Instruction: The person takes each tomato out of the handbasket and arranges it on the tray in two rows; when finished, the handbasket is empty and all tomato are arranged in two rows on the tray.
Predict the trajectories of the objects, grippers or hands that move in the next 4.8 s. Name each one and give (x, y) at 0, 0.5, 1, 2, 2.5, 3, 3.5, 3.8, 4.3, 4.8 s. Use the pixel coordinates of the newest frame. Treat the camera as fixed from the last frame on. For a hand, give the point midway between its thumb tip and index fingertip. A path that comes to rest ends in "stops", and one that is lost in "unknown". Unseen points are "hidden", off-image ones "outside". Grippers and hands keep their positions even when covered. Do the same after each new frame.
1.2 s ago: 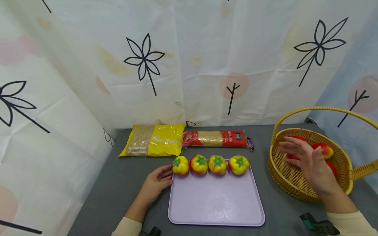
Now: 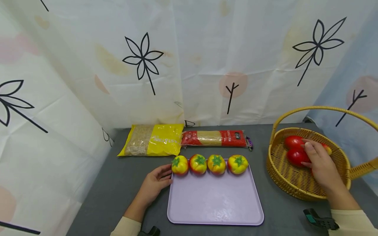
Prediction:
red and yellow tomato: (298, 157) (293, 155) (284, 160) (282, 158) (289, 154) (289, 151) (268, 160) (255, 168) (233, 179) (209, 188)
right hand: (305, 144) (290, 152) (284, 160) (281, 160) (292, 154) (290, 149) (266, 159) (252, 168) (228, 180) (205, 188)

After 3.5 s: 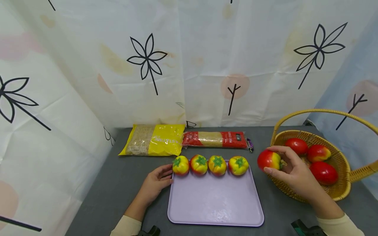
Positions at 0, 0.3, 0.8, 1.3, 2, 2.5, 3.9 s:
red and yellow tomato: (269, 161) (256, 169) (234, 179) (210, 188) (188, 189) (183, 187) (182, 185)
right hand: (267, 160) (253, 169) (229, 180) (206, 188) (184, 190) (182, 188) (214, 173)

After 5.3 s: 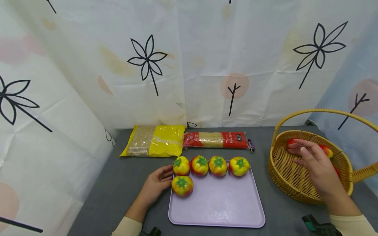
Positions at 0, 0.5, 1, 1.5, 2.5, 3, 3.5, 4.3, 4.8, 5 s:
red and yellow tomato: (337, 173) (337, 173) (337, 173) (313, 179) (308, 177) (302, 163) (283, 161) (247, 174) (229, 181) (225, 184)
right hand: (297, 146) (320, 143) (322, 147) (303, 155) (297, 173) (295, 159) (278, 159) (241, 174) (225, 181) (220, 183)

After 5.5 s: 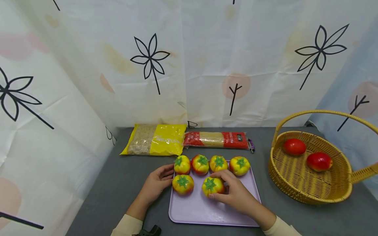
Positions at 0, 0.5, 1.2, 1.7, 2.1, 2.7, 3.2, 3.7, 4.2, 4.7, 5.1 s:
red and yellow tomato: (213, 187) (205, 186) stops
red and yellow tomato: (320, 161) (320, 161) (320, 161) (320, 161) (320, 161) (320, 161) (317, 161) (316, 161) (314, 158) (305, 160) (306, 158)
right hand: (209, 187) (203, 187) (207, 186) (225, 173) (249, 157) (289, 145) (305, 141) (324, 142) (314, 152) (305, 159) (305, 155)

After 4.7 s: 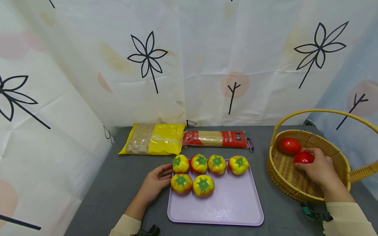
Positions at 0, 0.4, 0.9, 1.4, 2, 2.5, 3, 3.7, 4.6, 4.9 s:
red and yellow tomato: (304, 160) (304, 157) (308, 150) (295, 153) (278, 160) (270, 162) (255, 173) (236, 187) (230, 189) (228, 187)
right hand: (304, 158) (304, 154) (309, 146) (295, 149) (275, 156) (268, 159) (251, 171) (233, 189) (228, 193) (226, 191)

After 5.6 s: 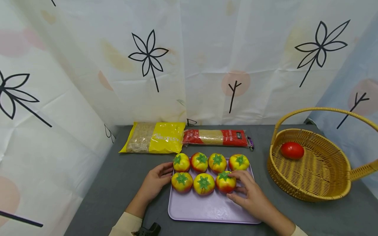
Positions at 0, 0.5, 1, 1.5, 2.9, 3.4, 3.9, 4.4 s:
right hand: (226, 186) (228, 185) (228, 185) (229, 184) (242, 174) (256, 163) (268, 158) (288, 149)

